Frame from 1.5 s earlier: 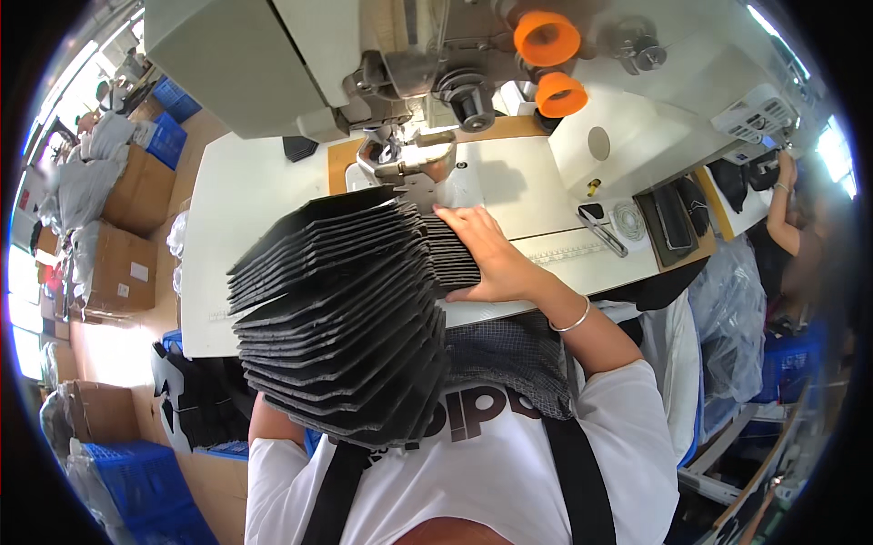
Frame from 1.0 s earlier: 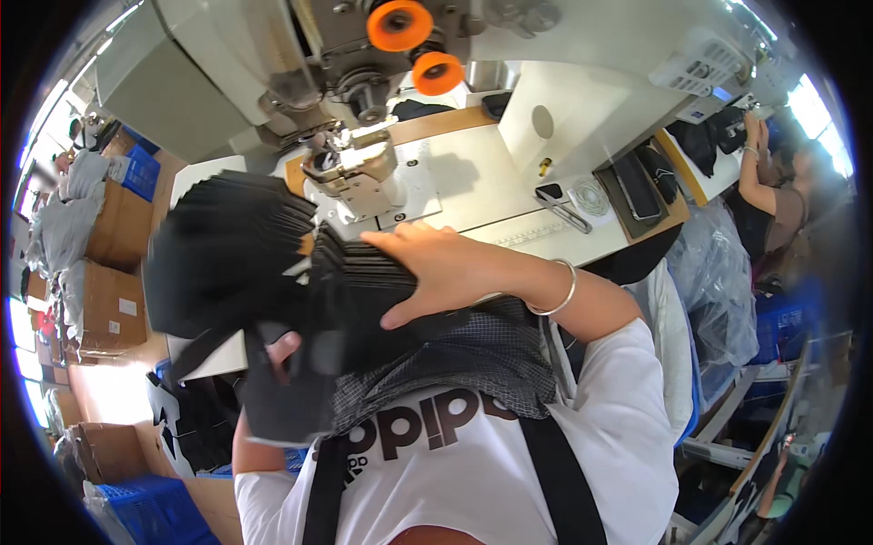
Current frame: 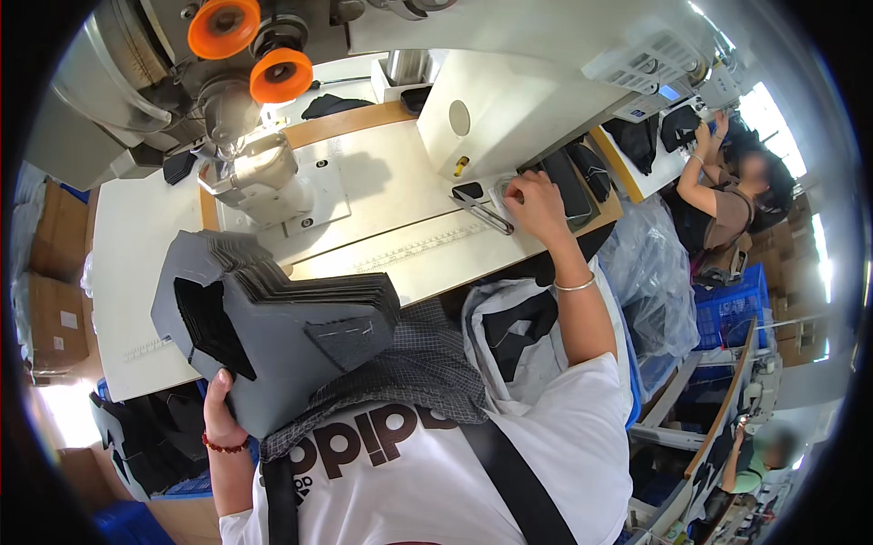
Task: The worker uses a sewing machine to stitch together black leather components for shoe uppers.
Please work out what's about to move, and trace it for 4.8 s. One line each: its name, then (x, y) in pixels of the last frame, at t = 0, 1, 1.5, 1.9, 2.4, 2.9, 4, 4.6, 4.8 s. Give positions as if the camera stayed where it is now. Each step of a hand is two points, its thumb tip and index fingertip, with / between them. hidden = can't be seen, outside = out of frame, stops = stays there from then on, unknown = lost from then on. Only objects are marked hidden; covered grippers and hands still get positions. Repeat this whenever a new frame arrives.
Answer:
stack of black leather shoe uppers: (273, 320) (280, 331) (266, 326) (269, 321) (266, 316) (257, 315) (254, 330) (222, 323) (199, 319)
thin white rubber band: hidden (523, 193) (470, 218) (417, 244) (415, 246) hidden hidden (332, 252) (353, 289)
left hand: (218, 374)/(242, 348) (195, 375)/(229, 348) (194, 374)/(216, 346) (188, 372)/(216, 336) (186, 365)/(214, 327) (180, 369)/(209, 333) (186, 364)/(213, 322) (161, 388)/(178, 340) (174, 402)/(179, 345)
right hand: (509, 201)/(513, 197) (528, 176)/(526, 180) (448, 211)/(450, 212) (426, 262)/(430, 254) (426, 258)/(429, 258) (472, 207)/(473, 205) (289, 347)/(275, 325) (398, 232)/(307, 244) (444, 280)/(312, 257)

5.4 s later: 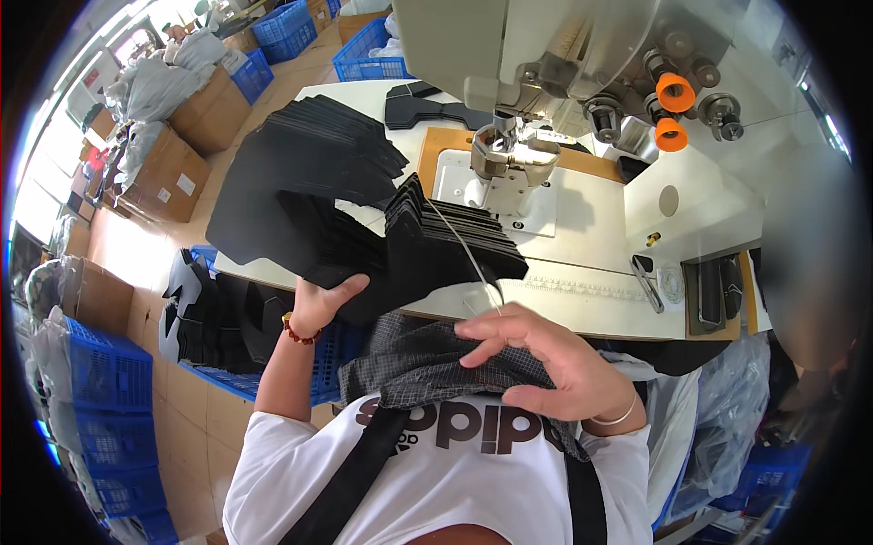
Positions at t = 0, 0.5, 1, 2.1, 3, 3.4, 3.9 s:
stack of black leather shoe uppers: (341, 218) (337, 227) (359, 230) (339, 233) (290, 258) (547, 266) (619, 418)
thin white rubber band: (467, 248) (437, 269) (450, 279) (369, 283) hidden hidden (583, 452)
left hand: (363, 278)/(351, 248) (376, 304)/(361, 265) (386, 314)/(366, 264) (320, 280)/(320, 253) (255, 313)/(253, 293) (475, 314)/(491, 294) (616, 438)/(619, 417)
right hand: (501, 403)/(468, 329) (446, 242)/(427, 220) (465, 210)/(449, 179) (446, 340)/(432, 339) (473, 325)/(465, 324) (603, 404)/(596, 402) (660, 463)/(639, 419)

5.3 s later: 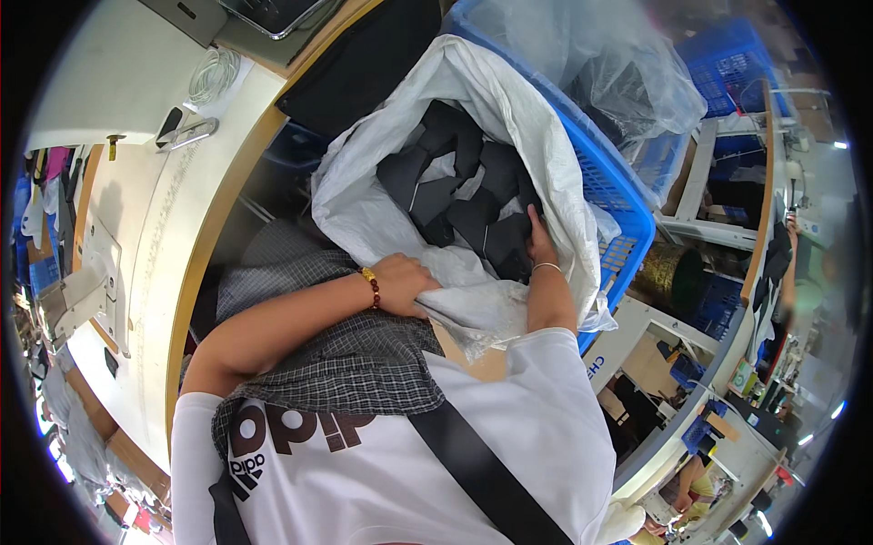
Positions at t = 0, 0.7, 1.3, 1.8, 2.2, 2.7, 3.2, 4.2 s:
stack of black leather shoe uppers: (491, 211) (507, 213) (507, 217) (505, 210) (509, 202) (530, 217) (458, 218) (490, 224)
thin white rubber band: (484, 240) (500, 246) (499, 243) (502, 242) (510, 234) (514, 240) (521, 249) (514, 184)
left hand: (421, 319)/(435, 293) (411, 316)/(434, 286) (406, 324)/(435, 295) (407, 318)/(432, 289) (406, 317)/(431, 288) (408, 317)/(434, 290) (354, 150)/(389, 182) (453, 230)/(466, 243)
right hand: (529, 204)/(534, 210) (514, 248)/(547, 228) (503, 247)/(490, 261) (527, 238)/(506, 239) (520, 231)/(507, 231) (565, 251)/(534, 248) (546, 232)/(510, 234) (494, 170)/(491, 181)

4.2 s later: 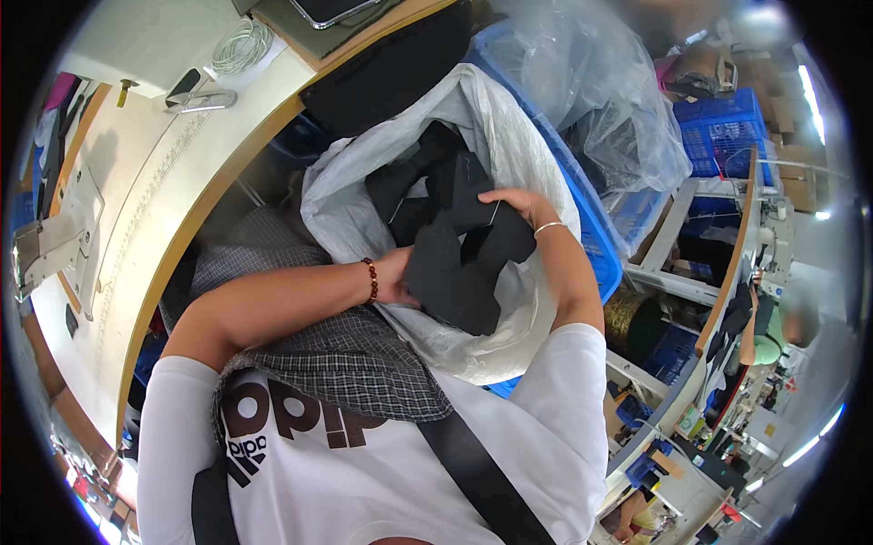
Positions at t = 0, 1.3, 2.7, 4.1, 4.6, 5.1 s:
stack of black leather shoe uppers: (464, 248) (329, 260) stops
stack of black leather shoe uppers: hidden hidden hidden (146, 457) (171, 497) (146, 495)
thin white rubber band: (494, 214) (514, 225) hidden hidden hidden hidden
thin white rubber band: hidden hidden hidden (149, 468) (174, 501) (156, 483)
left hand: (430, 249)/(440, 263) (410, 357)/(430, 347) (202, 359)/(199, 316) (159, 460)/(169, 464) (170, 517)/(162, 486) (167, 519)/(135, 467)
right hand: (479, 198)/(473, 207) (530, 297)/(536, 296) (313, 294)/(310, 280) (136, 316)/(140, 321) (126, 351)/(126, 358) (148, 471)/(137, 484)

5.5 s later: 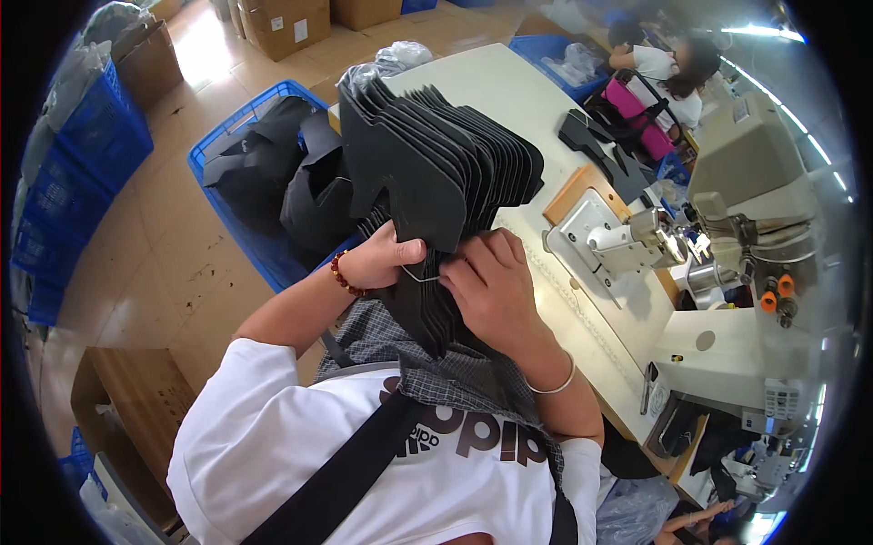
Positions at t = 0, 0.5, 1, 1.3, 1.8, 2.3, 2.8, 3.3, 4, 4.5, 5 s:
stack of black leather shoe uppers: (430, 198) (403, 188) (383, 154) (377, 163) (392, 155) (361, 178) (296, 216) (375, 170) (531, 265) (545, 292) (575, 300)
thin white rubber band: (420, 277) (437, 275) (440, 274) (411, 284) (391, 241) (407, 253) (421, 264) hidden hidden hidden hidden
left hand: (413, 245)/(457, 219) (395, 164)/(433, 150) (404, 166)/(417, 128) (320, 108)/(391, 102) (312, 94)/(360, 78) (369, 149)/(376, 115) (282, 178)/(339, 165) (337, 205)/(421, 167) (438, 332)/(446, 292) (474, 356)/(498, 315) (504, 394)/(497, 332)
right hand: (449, 281)/(447, 270) (475, 338)/(483, 338) (477, 322)/(478, 319) (455, 310)/(455, 304) (419, 291)/(418, 274) (394, 260)/(392, 247) (426, 274)/(431, 269) (640, 384)/(636, 380) (667, 392)/(672, 393) (559, 368)/(564, 341) (524, 385)/(602, 326)

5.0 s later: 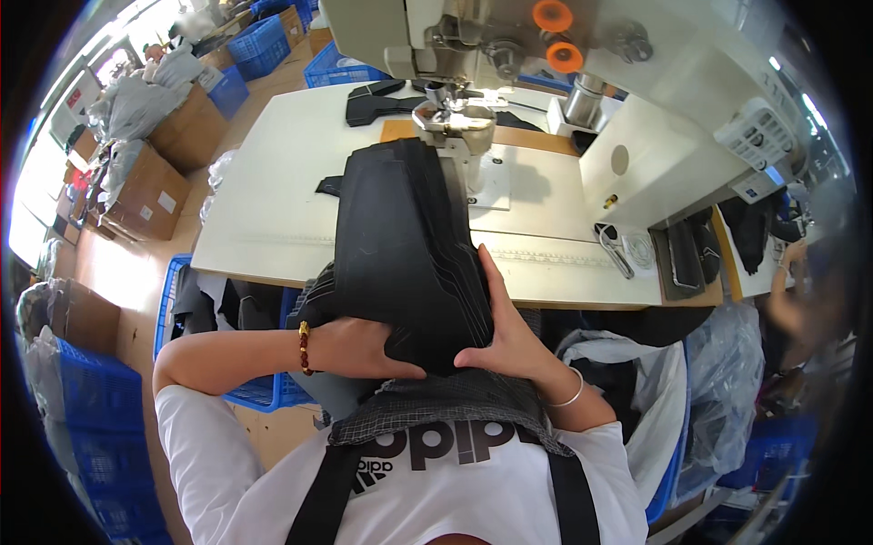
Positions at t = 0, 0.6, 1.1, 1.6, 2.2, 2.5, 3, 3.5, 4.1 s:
stack of black leather shoe uppers: (402, 259) (524, 232) (525, 217) (506, 216) (492, 210) (499, 196) (499, 196) (499, 196) hidden
small black leather patch: hidden hidden hidden (343, 188) (349, 195) (347, 195) (338, 187) (399, 111) (414, 123)
single black leather shoe upper: hidden hidden hidden hidden hidden (527, 252) (539, 239) (474, 212) (482, 226)
left hand: (426, 380)/(400, 327) (587, 234)/(560, 243) (568, 170)/(572, 200) (337, 195)/(341, 183) (344, 199)/(347, 198) (340, 194)/(342, 189) (334, 179)/(335, 174) (417, 151)/(421, 132) (423, 166)/(433, 144)
right hand: (444, 358)/(483, 247) (591, 221)/(597, 191) (555, 202)/(554, 152) (544, 197)/(527, 150) (546, 188)/(523, 142) (557, 184)/(528, 144) (597, 206)/(572, 156) (462, 179)/(447, 138) (496, 196)/(456, 159)

